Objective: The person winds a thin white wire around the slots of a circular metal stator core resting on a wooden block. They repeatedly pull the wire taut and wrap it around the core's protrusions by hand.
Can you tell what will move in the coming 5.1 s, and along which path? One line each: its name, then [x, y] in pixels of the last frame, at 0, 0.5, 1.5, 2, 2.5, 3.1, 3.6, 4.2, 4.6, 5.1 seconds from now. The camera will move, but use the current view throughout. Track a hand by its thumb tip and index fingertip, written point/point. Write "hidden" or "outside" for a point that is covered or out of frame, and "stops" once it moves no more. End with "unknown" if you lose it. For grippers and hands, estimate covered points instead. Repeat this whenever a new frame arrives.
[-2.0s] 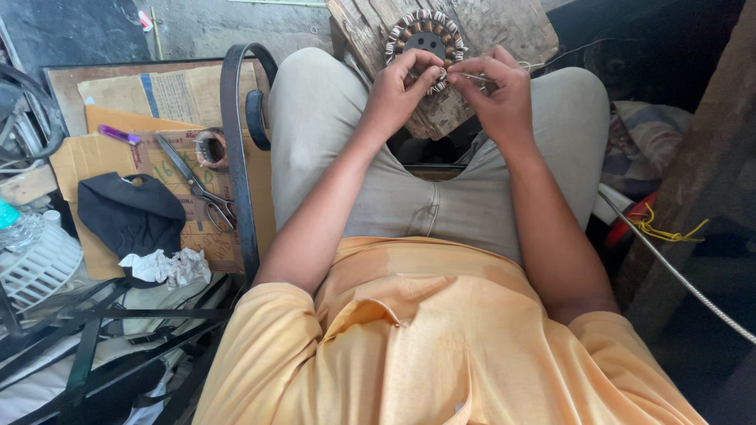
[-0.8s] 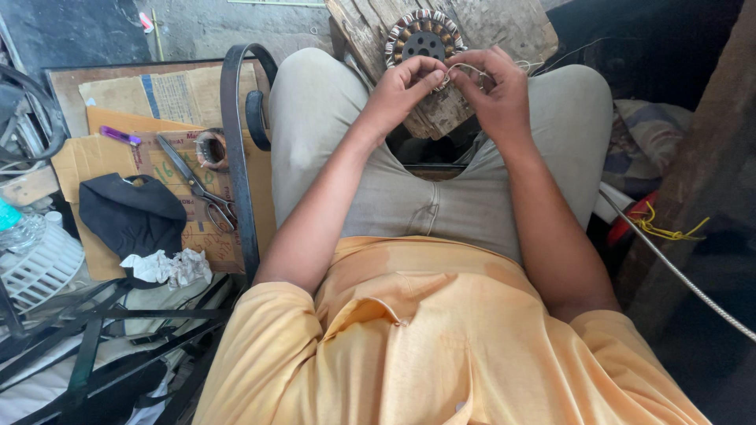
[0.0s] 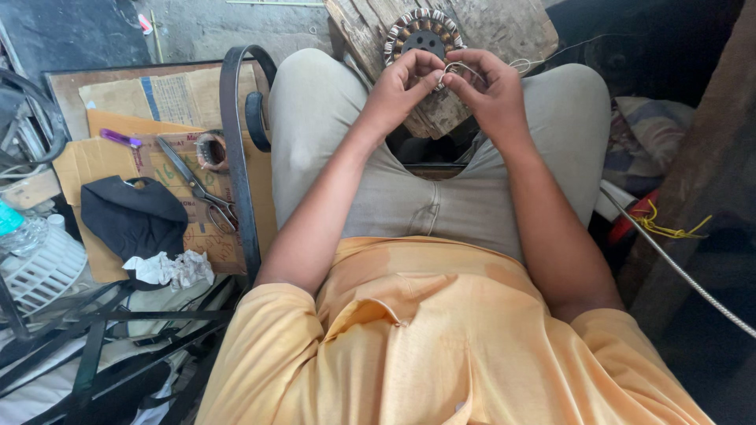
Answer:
thin white wire: [458, 66] [465, 72] [463, 73] [462, 73] [445, 92] [447, 75] [454, 78] stops
left hand: [439, 75]/[441, 68] [444, 77]/[438, 65] [441, 74]/[442, 57] [441, 71]/[443, 70] [417, 58]/[417, 61] [421, 56]/[419, 54] [438, 84]/[441, 80] [434, 75]/[436, 69] stops
right hand: [445, 79]/[449, 59] [449, 79]/[452, 77] [449, 72]/[460, 70] [448, 71]/[457, 67] [433, 100]/[436, 93] [451, 78]/[458, 74] [453, 71]/[457, 68] [445, 83]/[446, 74] [448, 80]/[449, 66] [442, 77]/[446, 70]

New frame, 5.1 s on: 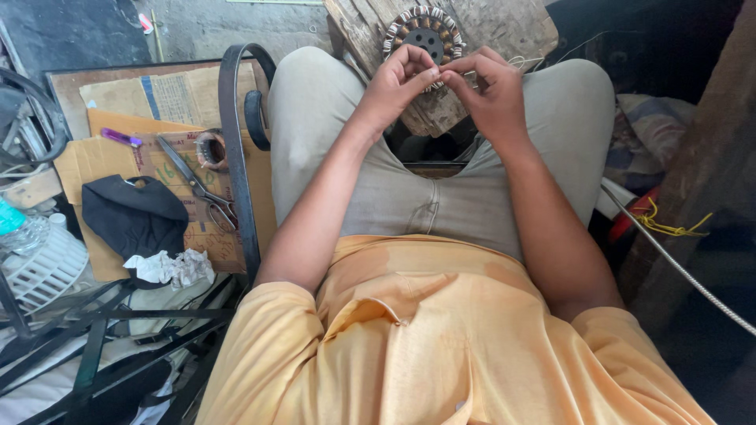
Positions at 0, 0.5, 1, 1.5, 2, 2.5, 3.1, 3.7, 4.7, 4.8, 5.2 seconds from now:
thin white wire: [455, 74] [455, 74] [458, 74] [461, 73] [459, 78] [447, 74] [438, 77] [432, 84] [458, 84] [457, 83] [451, 83]
left hand: [434, 72]/[430, 66] [437, 74]/[429, 67] [432, 71]/[430, 58] [432, 72]/[436, 55] [436, 78]/[445, 70] [431, 72]/[432, 71] [418, 63]/[420, 62] [418, 64]/[418, 66] [430, 80]/[430, 79] stops
right hand: [442, 76]/[446, 69] [444, 74]/[449, 72] [445, 74]/[452, 71] [445, 72]/[454, 66] [446, 71]/[456, 67] [450, 71]/[453, 61] [446, 79]/[449, 73] [441, 84]/[442, 78] [483, 91]/[452, 67] [465, 102]/[460, 32] [444, 82]/[444, 41]

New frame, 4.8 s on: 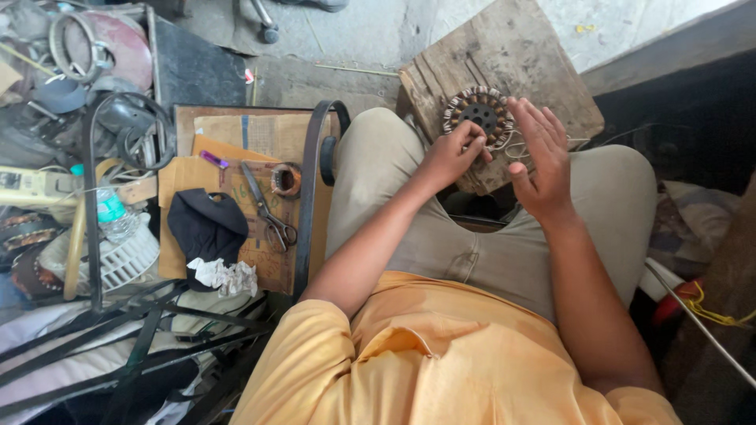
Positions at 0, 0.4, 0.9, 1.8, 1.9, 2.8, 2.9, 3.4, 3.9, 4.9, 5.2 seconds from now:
thin white wire: [508, 146] [504, 145] [492, 144] [501, 148] stops
left hand: [483, 139]/[482, 140] [486, 141]/[484, 139] [486, 141]/[483, 141] [486, 137]/[481, 138] [485, 138]/[480, 137] [491, 142]/[490, 140] [492, 145]/[486, 139] [490, 143]/[486, 142] [484, 133]/[483, 131] [483, 140]/[470, 123] [481, 136]/[468, 119]
right hand: [518, 161]/[518, 106] [499, 143]/[502, 111] [490, 151]/[494, 149] [490, 150]/[497, 146] [490, 150]/[496, 146] [511, 142]/[538, 105] [494, 152]/[499, 118] [501, 148]/[507, 142] [500, 155]/[507, 148] [510, 152]/[518, 148] [508, 154]/[513, 150]

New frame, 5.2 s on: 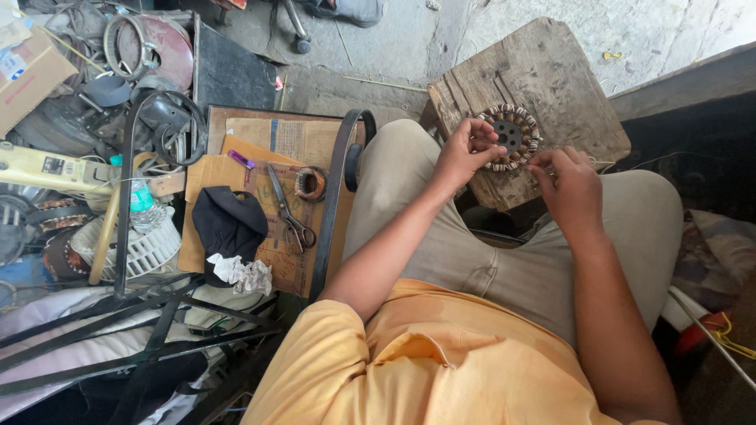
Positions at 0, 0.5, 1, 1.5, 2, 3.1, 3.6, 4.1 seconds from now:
thin white wire: [522, 163] [513, 161] [520, 164] [515, 168] [515, 159] [540, 165] [529, 160] [537, 159]
left hand: [503, 149]/[491, 132] [497, 143]/[484, 138] [506, 156]/[499, 146] [511, 162]/[502, 149] [509, 154]/[501, 145] [486, 143]/[486, 126] [496, 151]/[498, 140] [503, 148]/[505, 140]
right hand: [530, 168]/[536, 164] [523, 171]/[531, 167] [522, 176]/[524, 162] [516, 173]/[519, 168] [521, 165]/[522, 158] [525, 167]/[532, 166] [521, 166]/[526, 164] [513, 166]/[523, 166]

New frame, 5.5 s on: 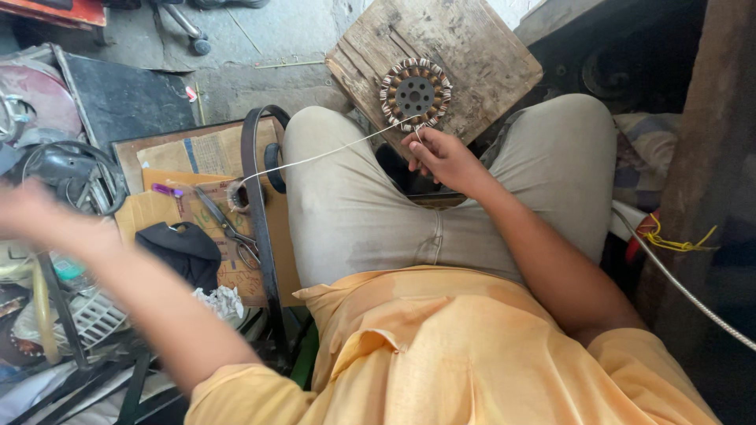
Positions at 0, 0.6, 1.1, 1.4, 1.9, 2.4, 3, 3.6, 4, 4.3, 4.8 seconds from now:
thin white wire: [295, 163] [350, 110] [253, 169] [290, 156] [307, 149] [313, 147] [312, 150] [305, 157] [309, 150] stops
circular metal stator core: [415, 94] [415, 94] [415, 94] [415, 94] [415, 94] [415, 94] [415, 94] [414, 92] [432, 94] stops
right hand: [413, 146]/[406, 147] [423, 138]/[416, 152] [424, 135]/[418, 148] [421, 137]/[421, 124] [410, 124]/[414, 116] [410, 124]/[413, 117] [423, 111]/[426, 106] [421, 119]/[423, 115] [427, 120]/[431, 115] stops

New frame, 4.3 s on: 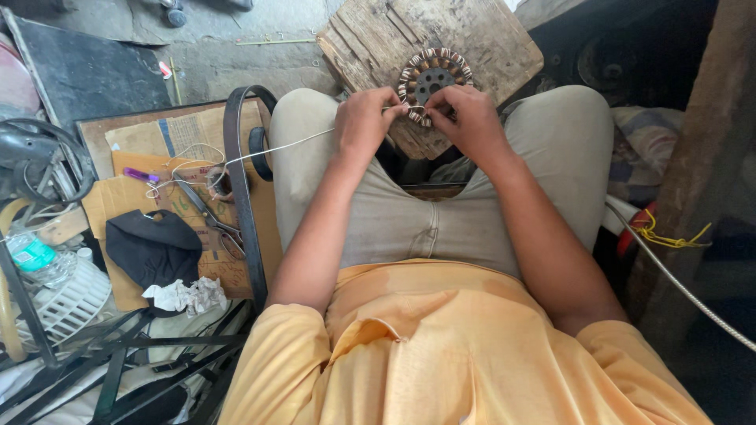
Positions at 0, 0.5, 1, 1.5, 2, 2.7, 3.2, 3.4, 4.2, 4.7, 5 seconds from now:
left hand: [407, 107]/[397, 103] [418, 114]/[413, 114] [416, 111]/[414, 112] stops
right hand: [429, 113]/[432, 105] [427, 114]/[431, 102] [427, 118]/[431, 109] [418, 112]/[430, 105] [418, 107]/[431, 102] [425, 110]/[426, 92] [424, 111]/[426, 98] [421, 126]/[424, 106] [419, 110]/[423, 103] [421, 111]/[421, 93] [422, 109]/[424, 93]

